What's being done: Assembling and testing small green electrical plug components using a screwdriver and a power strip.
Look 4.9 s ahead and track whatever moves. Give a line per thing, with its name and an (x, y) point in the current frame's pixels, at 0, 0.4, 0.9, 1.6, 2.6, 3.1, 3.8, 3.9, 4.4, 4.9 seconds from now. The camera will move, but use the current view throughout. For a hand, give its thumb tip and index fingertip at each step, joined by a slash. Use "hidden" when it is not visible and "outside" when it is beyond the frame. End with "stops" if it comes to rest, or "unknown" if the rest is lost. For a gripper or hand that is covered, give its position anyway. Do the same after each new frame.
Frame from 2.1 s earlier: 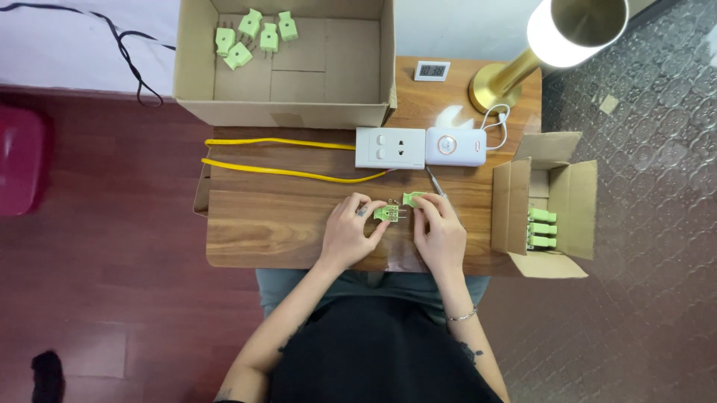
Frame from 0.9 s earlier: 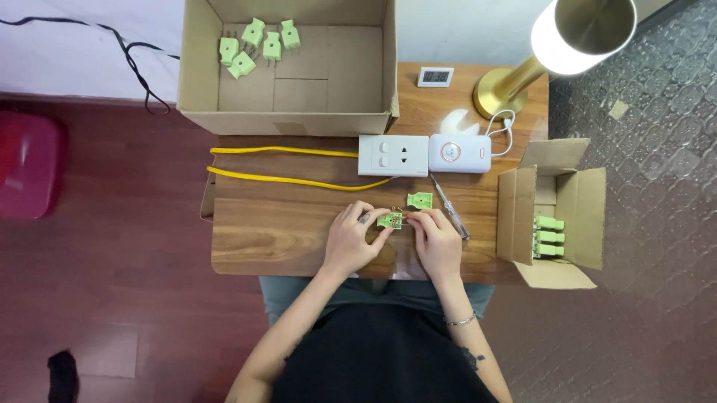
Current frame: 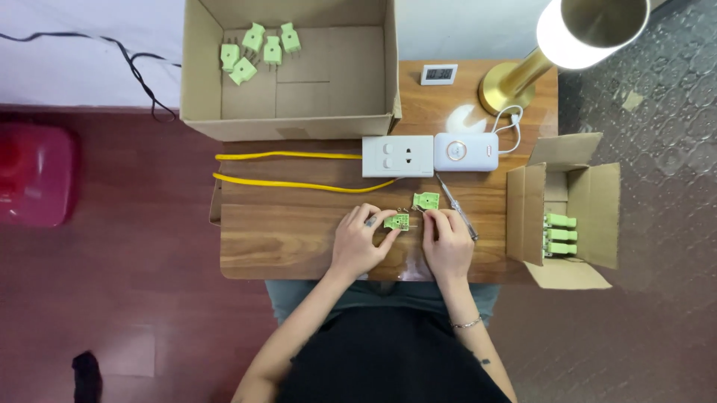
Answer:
yellow cable: (278, 184) (278, 184) (278, 184) (278, 184) (278, 184) (276, 185) (276, 205) stops
metal plug prong: (411, 226) (412, 226) (412, 226) (415, 212) stops
left hand: (397, 231)/(395, 215) (396, 232)/(395, 215) (398, 233)/(395, 216) (397, 232)/(395, 216) (392, 228)/(392, 209) (381, 192)/(387, 184) (362, 228)/(373, 224) (368, 233)/(377, 228) (376, 226)/(379, 223) (377, 224)/(378, 222)
right hand: (428, 213)/(426, 215) (428, 212)/(427, 214) (415, 225)/(411, 225) (423, 217)/(421, 217) (405, 230)/(407, 218) stops

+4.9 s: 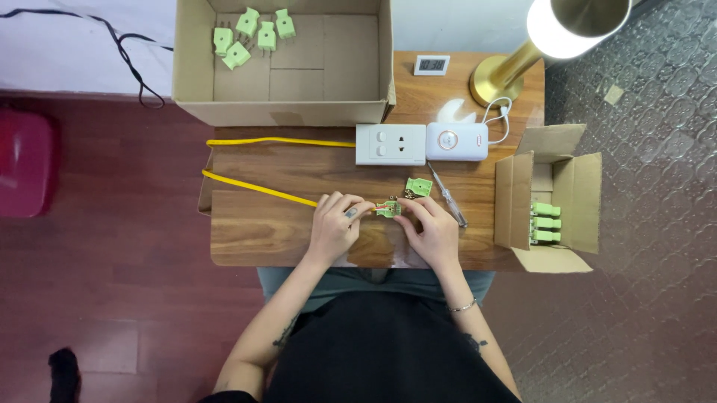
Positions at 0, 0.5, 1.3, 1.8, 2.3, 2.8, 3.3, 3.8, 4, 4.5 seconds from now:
metal plug prong: (409, 195) (409, 195) (409, 195) (408, 195) (410, 202) (405, 207) (398, 211) stops
right hand: (396, 216)/(398, 202) (396, 215)/(398, 203) (403, 212)/(402, 199) (417, 199)/(411, 198) (419, 202)/(415, 201) (415, 207)/(414, 209) (414, 211)/(401, 213) (416, 215)/(405, 219) (412, 217)/(404, 219) (401, 219)/(399, 213)

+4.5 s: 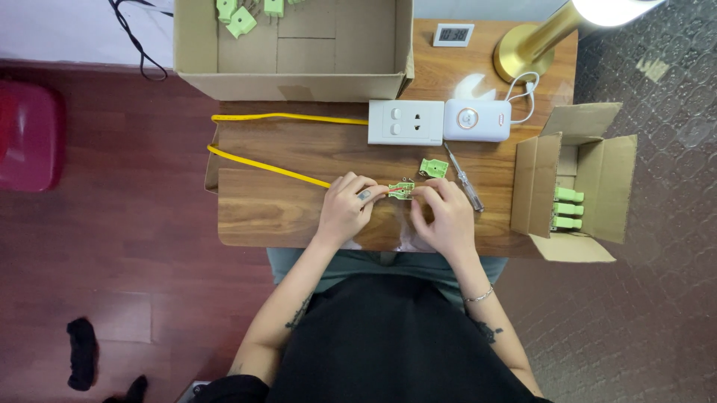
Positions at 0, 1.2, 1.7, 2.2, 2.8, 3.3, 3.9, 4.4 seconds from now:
right hand: (415, 202)/(412, 196) (427, 182)/(426, 182) (421, 187)/(413, 189) (419, 192)/(416, 194) (410, 194)/(412, 191) (428, 182)/(432, 163) (441, 179)/(438, 172) (433, 188)/(439, 169)

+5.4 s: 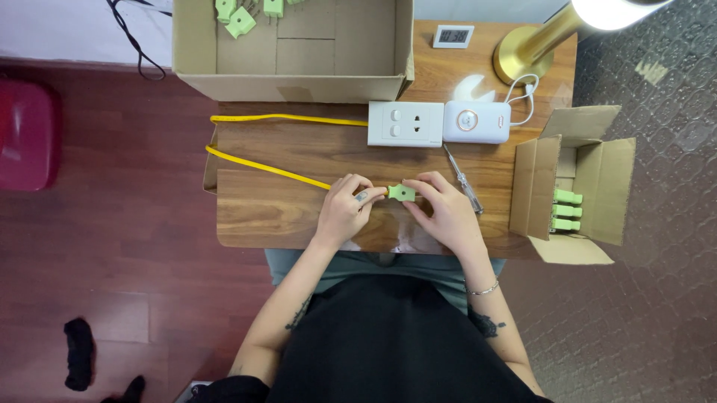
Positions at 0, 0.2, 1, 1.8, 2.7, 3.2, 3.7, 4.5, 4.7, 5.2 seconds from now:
left hand: (383, 193)/(382, 194) (383, 192)/(383, 193) (397, 205)/(400, 192) (403, 198)/(403, 189) (396, 202)/(402, 202) (400, 201)/(396, 199) (401, 182)/(396, 182) (402, 204)/(395, 198) (399, 208)/(395, 196) (400, 209)/(393, 199)
right hand: (407, 205)/(405, 186) (406, 204)/(403, 187) (407, 208)/(403, 200) (416, 197)/(425, 190) (408, 204)/(409, 192) stops

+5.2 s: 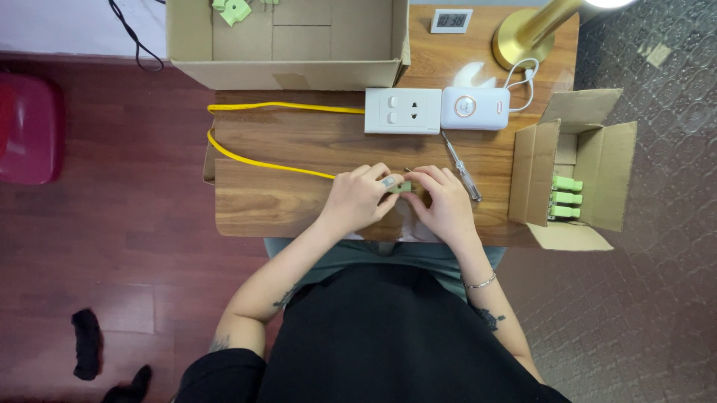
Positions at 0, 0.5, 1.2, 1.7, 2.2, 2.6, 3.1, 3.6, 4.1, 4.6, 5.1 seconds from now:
green plug base: (402, 186) (402, 185) (399, 186) (400, 186) (401, 185) (402, 186) (399, 187) (403, 185) (375, 152) (390, 161) (388, 161)
yellow cable: (270, 166) (270, 165) (269, 167) (269, 167) (271, 166) (271, 167) (271, 164) (271, 157) (266, 171) (263, 181) (263, 183)
metal plug prong: hidden hidden hidden hidden hidden hidden hidden hidden (380, 135) (395, 144) (393, 145)
metal plug prong: hidden hidden hidden hidden hidden hidden hidden hidden (387, 137) (401, 147) (399, 147)
left hand: (396, 198)/(390, 187) (394, 195)/(387, 194) (384, 197)/(387, 194) (385, 197)/(380, 195) (385, 195)/(384, 192) (387, 196)/(385, 191) (392, 192)/(390, 190) (394, 187)/(394, 183) (375, 164)/(372, 153) (390, 171)/(389, 164) (390, 170)/(389, 161)
right hand: (406, 196)/(404, 180) (405, 196)/(405, 181) (403, 196)/(403, 181) (403, 195)/(404, 180) (404, 195)/(403, 180) (403, 196)/(403, 181) (406, 201)/(407, 183) (404, 197)/(406, 177) (410, 173)/(411, 171) (408, 171)/(407, 171) (396, 174)/(397, 169)

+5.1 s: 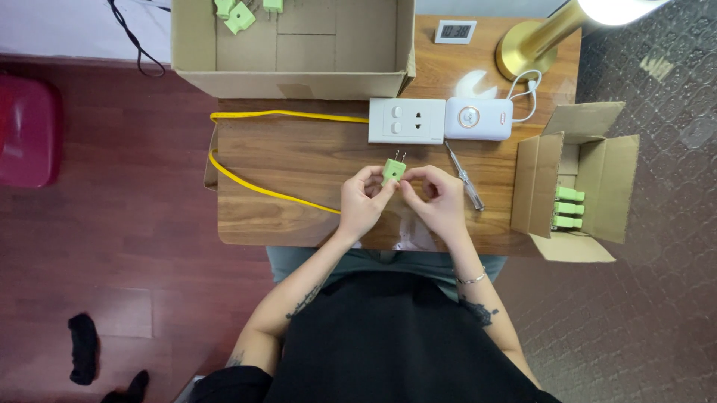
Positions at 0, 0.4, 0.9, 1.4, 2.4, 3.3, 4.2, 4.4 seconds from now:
clear-handled screwdriver: (464, 177) (464, 177) (464, 177) (464, 176) (434, 200) (427, 199) stops
right hand: (401, 185)/(403, 180) (395, 176)/(395, 174) (398, 178)/(401, 164) (469, 194)/(478, 190) (444, 210)/(443, 202) (443, 217)/(435, 209) (436, 213)/(432, 209) (436, 214)/(432, 211)

